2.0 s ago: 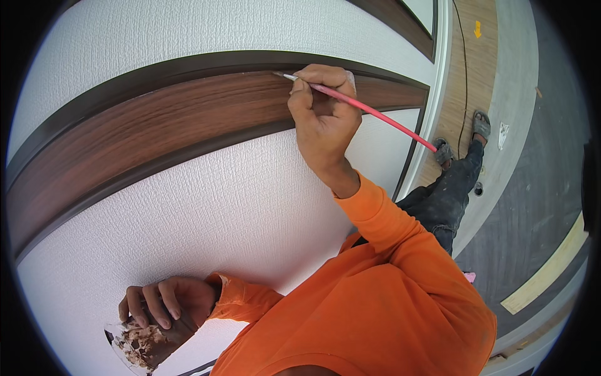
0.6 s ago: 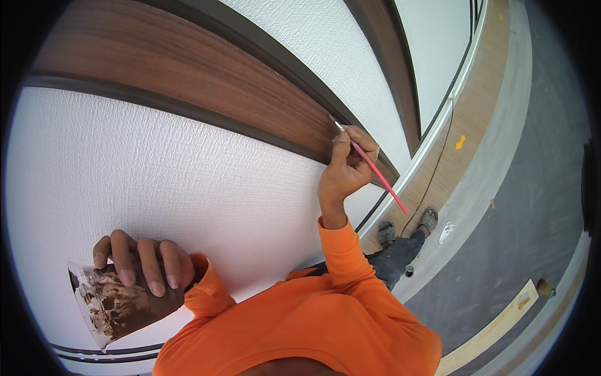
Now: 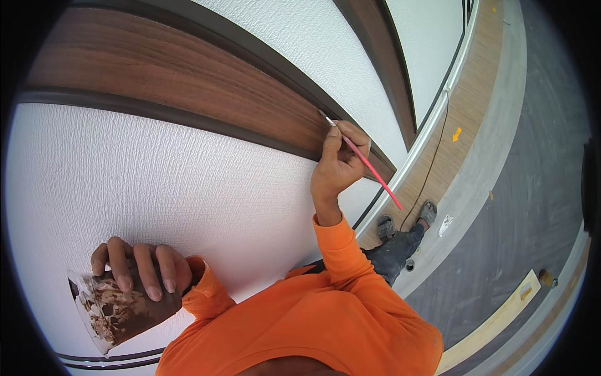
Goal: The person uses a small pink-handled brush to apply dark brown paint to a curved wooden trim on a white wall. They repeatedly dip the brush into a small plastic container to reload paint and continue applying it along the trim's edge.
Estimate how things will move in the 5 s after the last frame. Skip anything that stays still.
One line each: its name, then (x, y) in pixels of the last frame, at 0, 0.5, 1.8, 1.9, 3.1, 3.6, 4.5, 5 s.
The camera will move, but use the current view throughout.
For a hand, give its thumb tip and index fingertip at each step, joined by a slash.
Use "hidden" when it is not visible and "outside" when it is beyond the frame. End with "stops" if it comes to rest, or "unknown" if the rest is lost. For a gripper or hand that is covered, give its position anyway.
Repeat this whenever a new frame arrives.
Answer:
right hand: (337, 130)/(341, 129) (333, 128)/(339, 127) (332, 130)/(337, 129) (332, 130)/(338, 129) (321, 116)/(329, 115) (324, 122)/(334, 120) stops

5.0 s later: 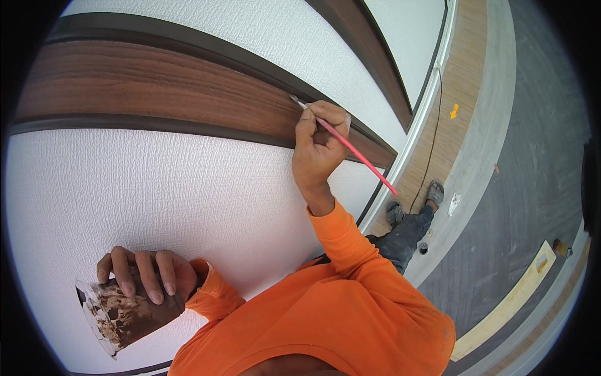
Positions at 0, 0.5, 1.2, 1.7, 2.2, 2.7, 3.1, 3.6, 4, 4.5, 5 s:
small pink-handled paintbrush: (347, 143) (346, 144) (353, 146) (350, 144) (337, 142) (341, 127) (340, 136) (335, 137) (342, 139) (340, 140) (336, 131)
left hand: (137, 338)/(101, 271) (137, 339)/(101, 272) (136, 337)/(101, 272) (136, 337)/(102, 273) (131, 335)/(96, 268) (127, 339)/(88, 264) stops
right hand: (304, 114)/(312, 110) (305, 113)/(313, 110) (311, 115)/(319, 113) (310, 113)/(318, 110) (288, 100)/(296, 97) (293, 87)/(302, 80) (293, 97)/(302, 93) (289, 93)/(297, 89) (300, 100)/(308, 97) (294, 99)/(302, 94) (286, 89)/(296, 85)

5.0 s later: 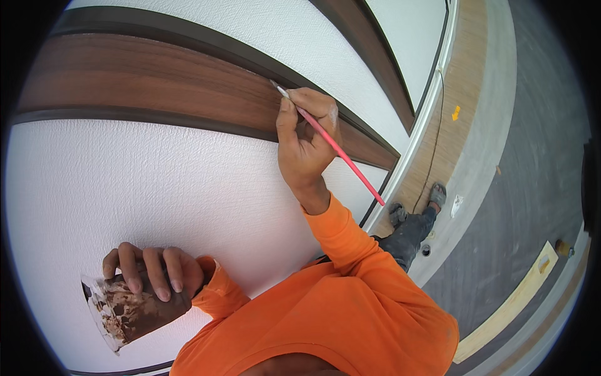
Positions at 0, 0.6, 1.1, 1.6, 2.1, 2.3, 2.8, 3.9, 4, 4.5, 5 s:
small pink-handled paintbrush: (332, 142) (311, 138) (303, 141) (309, 147) (312, 147) (307, 144) (311, 146) (325, 150) (327, 151) (279, 142) (285, 137)
left hand: (135, 329)/(106, 267) (140, 331)/(110, 269) (142, 330)/(112, 270) (146, 329)/(116, 273) (141, 328)/(111, 270) (143, 329)/(113, 272) (146, 327)/(116, 272) (141, 329)/(111, 275) stops
right hand: (284, 102)/(293, 98) (265, 93)/(271, 90) (251, 96)/(258, 91) (258, 105)/(267, 104) (261, 108)/(269, 105) (257, 107)/(265, 105) (264, 110)/(271, 108) (279, 116)/(284, 112) (277, 115)/(285, 113) (220, 99)/(224, 96) (229, 95)/(232, 92)

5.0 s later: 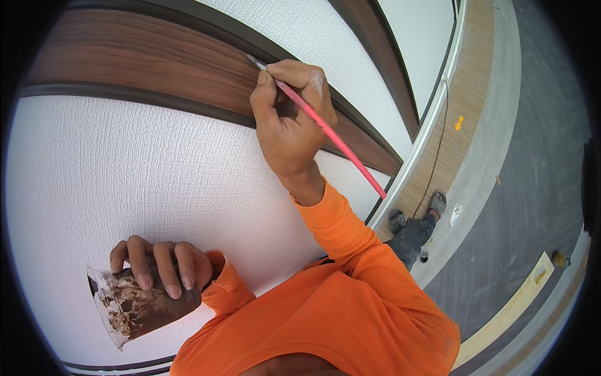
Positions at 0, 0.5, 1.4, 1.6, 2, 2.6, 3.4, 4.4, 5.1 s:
small pink-handled paintbrush: (321, 123) (328, 125) (333, 125) (329, 123) (336, 125) (337, 129) (340, 126) (304, 99) (309, 104)
right hand: (266, 77)/(273, 72) (270, 79)/(275, 74) (276, 82)/(281, 77) (275, 79)/(279, 75) (280, 82)/(286, 79) (281, 83)/(287, 81) (285, 88)/(292, 85) (230, 60)/(235, 53) (236, 60)/(238, 54)

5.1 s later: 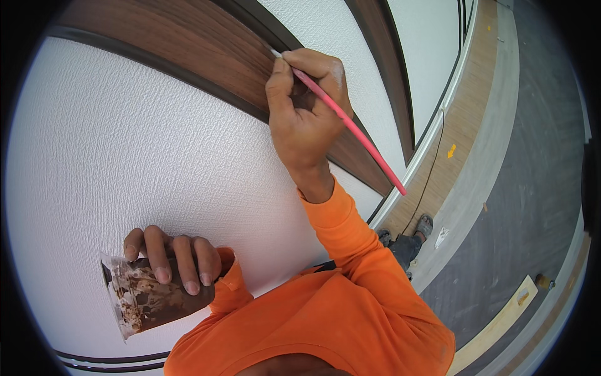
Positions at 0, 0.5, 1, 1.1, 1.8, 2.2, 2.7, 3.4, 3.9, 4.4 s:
small pink-handled paintbrush: (344, 117) (349, 114) (358, 122) (355, 124) (365, 125) (367, 122) (376, 121) (446, 36) (384, 0) (429, 34)
clear plastic cup of brown paint: (154, 293) (155, 294) (155, 293) (156, 293) (155, 301) (154, 304) (150, 304) (143, 302) (180, 268) (354, 172)
left hand: (148, 321)/(126, 246) (148, 320)/(126, 247) (147, 318)/(128, 248) (148, 318)/(129, 248) (160, 330)/(135, 254) (151, 320)/(138, 261) (143, 302)/(138, 260) (144, 302)/(138, 262) (187, 279)/(176, 220) (347, 227)/(321, 130)
right hand: (282, 63)/(288, 58) (289, 62)/(295, 59) (300, 74)/(306, 70) (301, 72)/(305, 69) (318, 82)/(318, 81) (320, 79)/(321, 79) (327, 79)/(331, 82) (373, 18)/(380, 10) (336, 21)/(337, 10) (396, 120)/(366, 90)

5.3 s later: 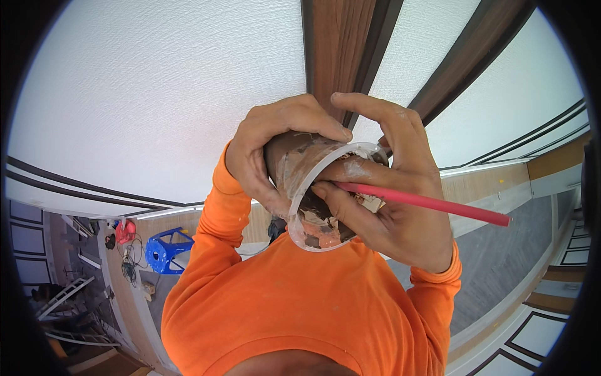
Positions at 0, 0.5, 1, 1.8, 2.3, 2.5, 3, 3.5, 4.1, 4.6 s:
small pink-handled paintbrush: (408, 198) (441, 182) (433, 166) (389, 117) (371, 115) (372, 112) (367, 112) (365, 114) stops
clear plastic cup of brown paint: (322, 186) (323, 173) (323, 155) (44, 165) stops
left hand: (294, 223)/(335, 134) (295, 217)/(327, 129) (299, 189)/(315, 108) (35, 194)/(38, 127) (32, 203)/(25, 169) (31, 197)/(26, 172) (34, 199)/(30, 153) (36, 198)/(31, 151) (36, 197)/(32, 150) (35, 200)/(33, 156)
right hand: (337, 193)/(331, 172) (371, 187)/(376, 162) (442, 162)/(408, 154) (366, 59)/(382, 65) (379, 61)/(391, 75) (379, 58)/(393, 73) (375, 57)/(389, 72) (377, 58)/(389, 73) (385, 58)/(396, 74) (382, 61)/(391, 75)

